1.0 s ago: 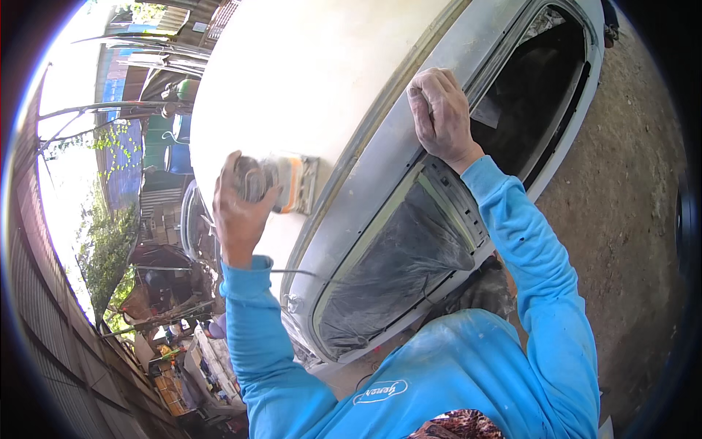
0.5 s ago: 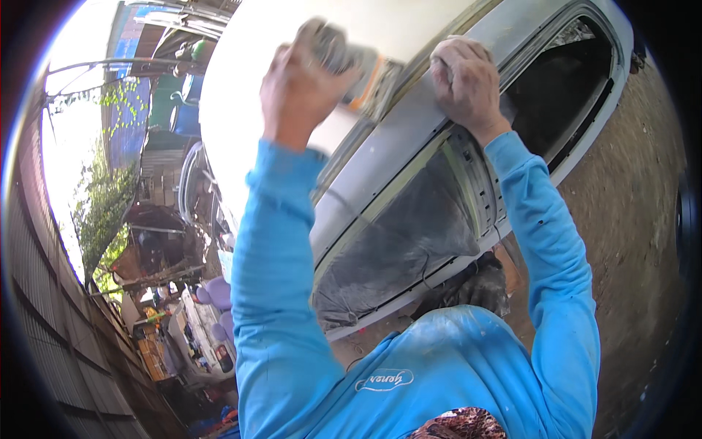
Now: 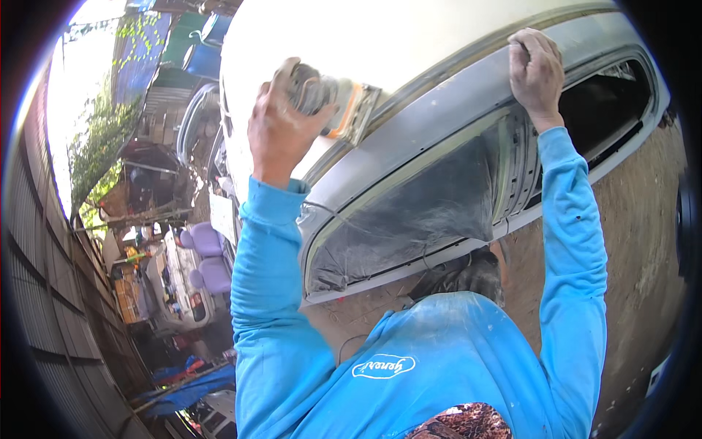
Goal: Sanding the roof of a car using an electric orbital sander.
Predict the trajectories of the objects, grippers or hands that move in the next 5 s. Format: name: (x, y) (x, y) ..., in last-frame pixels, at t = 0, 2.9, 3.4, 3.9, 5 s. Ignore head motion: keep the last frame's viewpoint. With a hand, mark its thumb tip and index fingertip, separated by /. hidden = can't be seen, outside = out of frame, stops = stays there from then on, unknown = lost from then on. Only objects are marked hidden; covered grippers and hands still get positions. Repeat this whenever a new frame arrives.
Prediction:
grey and orange electric sander: (333, 104) (270, 178) (291, 143) (262, 198) (285, 6)
left hand: (331, 106)/(295, 63) (265, 188)/(239, 150) (291, 155)/(268, 109) (258, 201)/(229, 173) outside

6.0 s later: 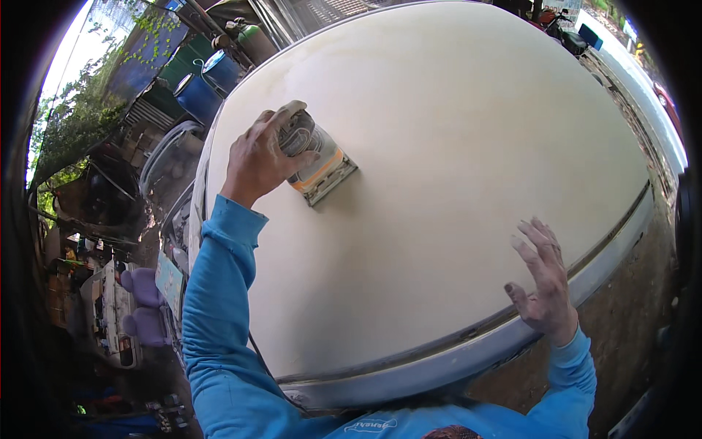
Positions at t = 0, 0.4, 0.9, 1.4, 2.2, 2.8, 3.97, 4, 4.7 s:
grey and orange electric sander: (311, 157) (273, 129) (261, 130) (298, 136) (410, 121) (380, 90) (418, 127) (423, 130) (390, 82)
left hand: (312, 152)/(302, 103) (274, 117)/(259, 88) (258, 119)/(241, 96) (294, 128)/(279, 87) (406, 100)/(390, 71) (384, 71)/(363, 54) (412, 96)/(394, 75) (415, 99)/(398, 78) (394, 64)/(377, 46)
right hand: (508, 281)/(516, 239) (353, 151)/(353, 113) (353, 133)/(354, 100) (414, 228)/(406, 163) (366, 49)/(367, 55) (341, 28)/(342, 36) (379, 43)/(376, 50) (382, 45)/(379, 51) (354, 15)/(356, 23)

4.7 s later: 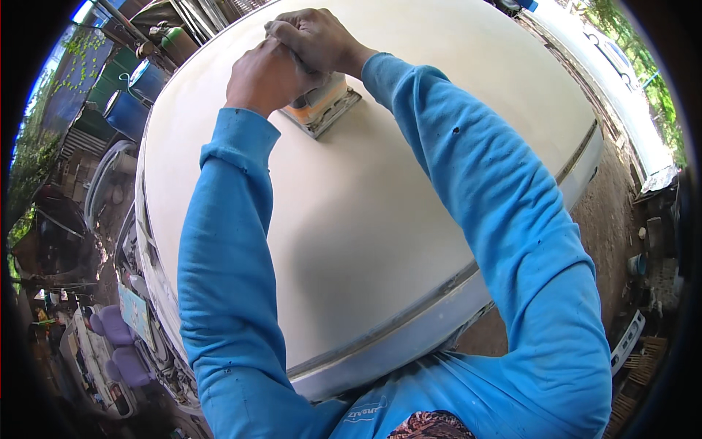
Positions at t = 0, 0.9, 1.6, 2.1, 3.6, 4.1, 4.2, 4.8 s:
grey and orange electric sander: (318, 99) (300, 101) (309, 113) (321, 170) (275, 108) (325, 210) (326, 231) (241, 103)
left hand: (321, 77)/(300, 56) (297, 78)/(279, 61) (301, 92)/(283, 67) (307, 139)/(287, 96) (277, 83)/(256, 69) (321, 169)/(295, 148) (328, 183)/(302, 163) (241, 84)/(229, 62)
right hand: (270, 27)/(274, 34) (249, 40)/(256, 46) (254, 48)/(262, 52) (259, 97)/(273, 98) (225, 43)/(235, 51) (260, 123)/(266, 116) (260, 142)/(268, 134) (192, 59)/(204, 56)

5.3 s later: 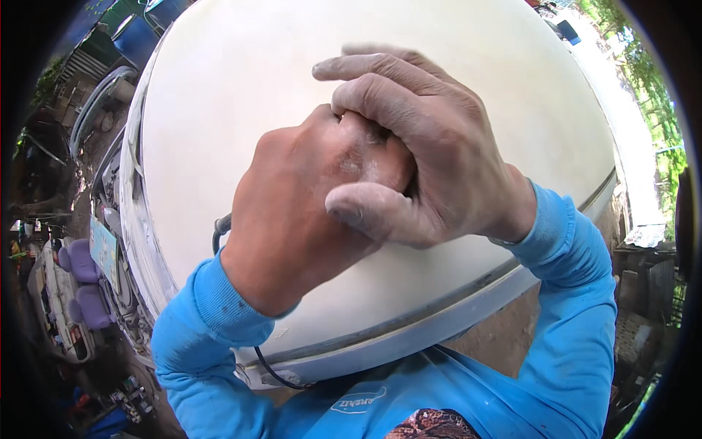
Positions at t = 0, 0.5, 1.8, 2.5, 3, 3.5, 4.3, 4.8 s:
grey and orange electric sander: (309, 31) (310, 37) (269, 31) (297, 12) (278, 23) (305, 146) (262, 115) (243, 74)
left hand: (388, 184)/(384, 138) outside outside outside outside (306, 104)/(284, 70) (262, 68)/(244, 44) (245, 14)/outside
right hand: (325, 169)/(343, 85) outside outside outside outside (225, 54)/(248, 43) (172, 33)/(208, 37) unknown

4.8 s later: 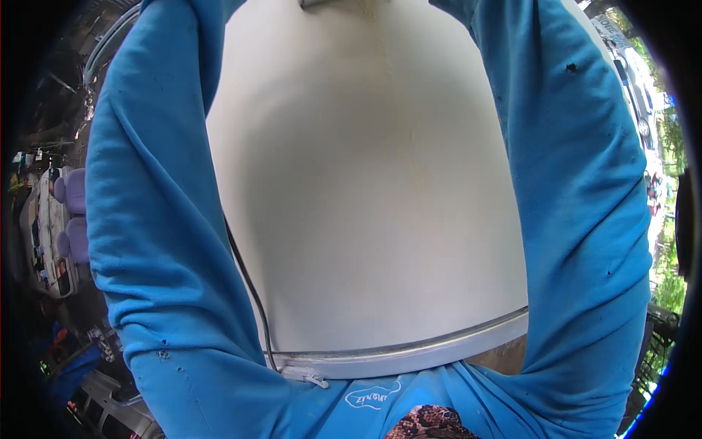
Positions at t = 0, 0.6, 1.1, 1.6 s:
grey and orange electric sander: (324, 2) (317, 30) (308, 70) (294, 14)
left hand: outside (405, 270)/(418, 232) (310, 17)/outside outside

